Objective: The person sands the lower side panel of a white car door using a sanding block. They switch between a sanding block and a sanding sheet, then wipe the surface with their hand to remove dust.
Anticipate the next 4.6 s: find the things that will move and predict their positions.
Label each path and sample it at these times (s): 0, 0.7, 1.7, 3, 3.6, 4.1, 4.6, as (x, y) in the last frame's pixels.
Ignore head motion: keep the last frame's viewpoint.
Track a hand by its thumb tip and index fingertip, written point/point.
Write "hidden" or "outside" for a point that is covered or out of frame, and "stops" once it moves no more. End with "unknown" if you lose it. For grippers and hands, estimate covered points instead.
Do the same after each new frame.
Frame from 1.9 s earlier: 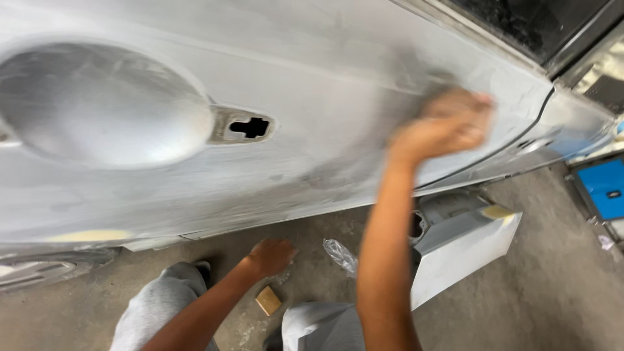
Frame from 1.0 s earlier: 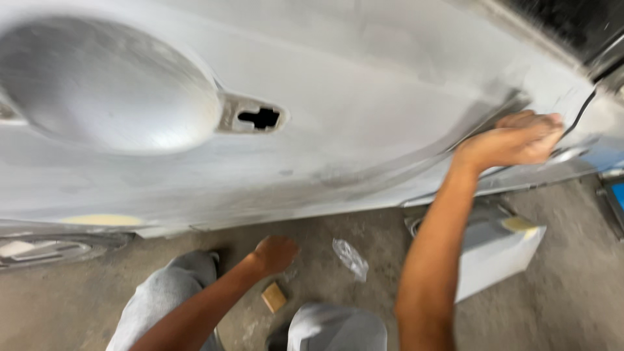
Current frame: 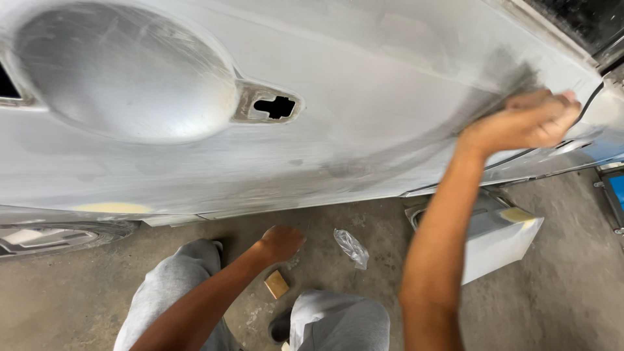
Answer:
gray sandpaper sanding pad: (502, 98) (366, 35) (382, 91) (378, 74) (460, 124) (446, 116) (415, 122)
left hand: (301, 249)/(300, 247) (317, 256)/(314, 251) (316, 252)/(314, 245) (302, 240)/(301, 230) (286, 227)/(286, 218) (267, 263)/(269, 257) (263, 275)/(263, 263)
right hand: (554, 82)/(540, 74) (390, 63)/(387, 85) (423, 95)/(417, 124) (434, 89)/(434, 108) (509, 107)/(496, 131) (490, 94)/(477, 124) unknown

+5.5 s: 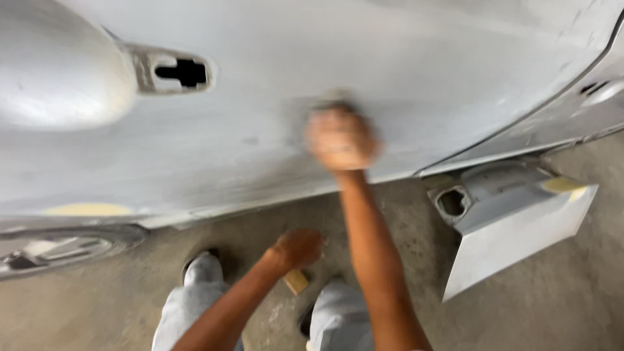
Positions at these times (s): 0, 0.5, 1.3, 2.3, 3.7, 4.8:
gray sandpaper sanding pad: (333, 105) (343, 104) (411, 58) (369, 83) (399, 84) (293, 72)
left hand: (319, 253)/(317, 248) (328, 244)/(327, 237) (327, 242)/(328, 237) (320, 245)/(319, 242) (311, 244)/(312, 243) (305, 249)/(306, 248)
right hand: (335, 119)/(345, 134) (347, 121)/(349, 135) (456, 67)/(451, 81) (370, 100)/(387, 120) (388, 94)/(394, 102) (314, 119)/(337, 113)

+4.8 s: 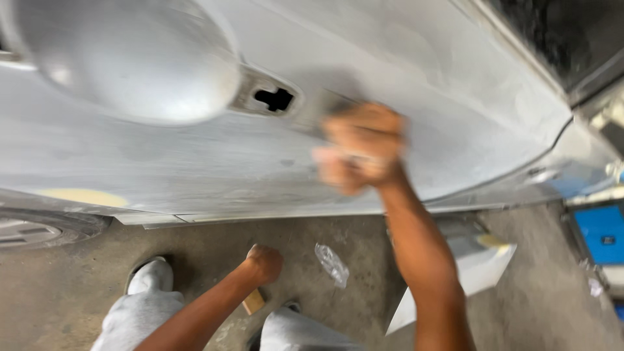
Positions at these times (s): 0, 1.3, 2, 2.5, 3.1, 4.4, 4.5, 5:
gray sandpaper sanding pad: (330, 112) (477, 144) (446, 133) (409, 114) (344, 81) hidden hidden hidden
left hand: (272, 269)/(273, 269) (268, 267)/(268, 265) (271, 275)/(273, 269) (272, 276)/(271, 274) (275, 284)/(275, 281) (269, 267)/(270, 265) (283, 263)/(283, 261) (283, 254)/(282, 254)
right hand: (342, 157)/(356, 154) (540, 150)/(514, 152) (465, 149)/(474, 128) (407, 136)/(478, 85) (329, 126)/(388, 64) (420, 123)/(487, 62) (316, 131)/(362, 55) (321, 134)/(382, 74)

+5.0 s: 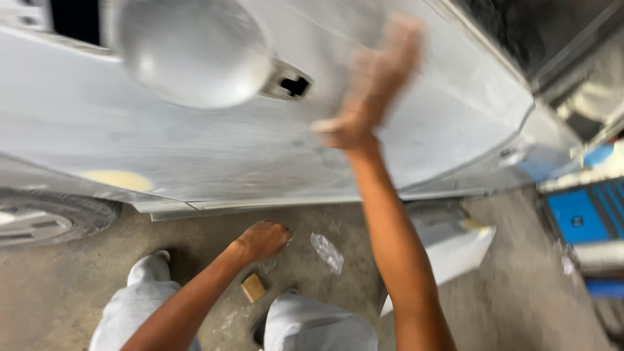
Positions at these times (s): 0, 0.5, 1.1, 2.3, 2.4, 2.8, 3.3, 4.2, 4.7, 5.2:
gray sandpaper sanding pad: hidden hidden hidden hidden hidden hidden hidden hidden (328, 132) (410, 156)
left hand: (284, 240)/(283, 241) (269, 235)/(267, 234) (265, 236)/(265, 233) (252, 231)/(255, 226) (245, 229)/(245, 224) (259, 237)/(261, 230) (254, 235)/(256, 230) (272, 248)/(274, 241) (279, 245)/(281, 241) (262, 241)/(266, 236)
right hand: (323, 120)/(376, 65) (346, 103)/(411, 29) (310, 121)/(349, 47) (397, 115)/(458, 69) (465, 101)/(515, 67) (385, 124)/(444, 78) (398, 119)/(461, 69) (307, 154)/(350, 94) (278, 168)/(314, 110) (422, 170)/(434, 150)

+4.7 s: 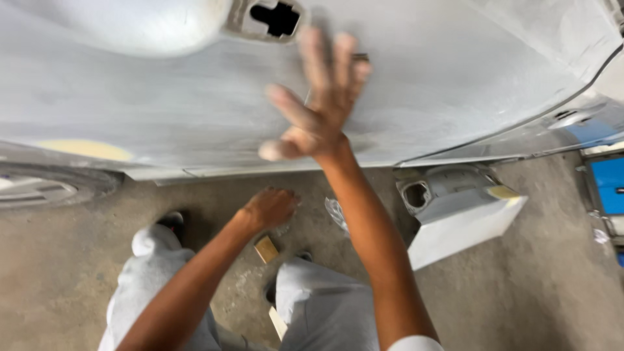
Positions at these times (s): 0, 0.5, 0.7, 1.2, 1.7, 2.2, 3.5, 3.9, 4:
gray sandpaper sanding pad: (336, 83) (442, 113) (431, 126) (363, 212) (364, 226) (333, 233) (335, 238) stops
left hand: (288, 210)/(291, 205) (271, 206)/(276, 200) (271, 207)/(275, 199) (332, 207)/(340, 211) (354, 235)/(343, 238) (325, 244)/(318, 239) (336, 267)/(333, 257) (328, 268)/(328, 261) (327, 268)/(329, 262)
right hand: (276, 131)/(317, 52) (456, 130)/(473, 105) (468, 138)/(473, 120) (421, 205)/(410, 192) (350, 244)/(348, 233) (321, 260)/(322, 246) (332, 266)/(322, 253) stops

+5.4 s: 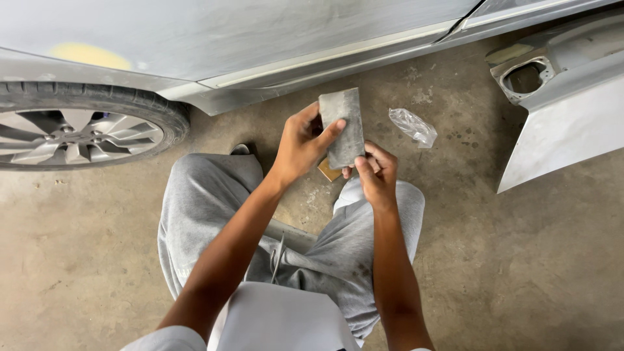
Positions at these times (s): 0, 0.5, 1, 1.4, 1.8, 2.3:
gray sandpaper sanding pad: (342, 128) (349, 167) (343, 161) (333, 151) (322, 143) (318, 145)
left hand: (344, 123)/(345, 116) (342, 186)/(344, 156) (331, 182)/(334, 143) (317, 167)/(323, 139) (326, 158)/(325, 149) (342, 168)/(339, 154)
right hand: (359, 155)/(350, 144) (408, 178)/(409, 164) (392, 181)/(402, 143) (383, 163)/(386, 126) (367, 160)/(373, 124) (361, 160)/(368, 127)

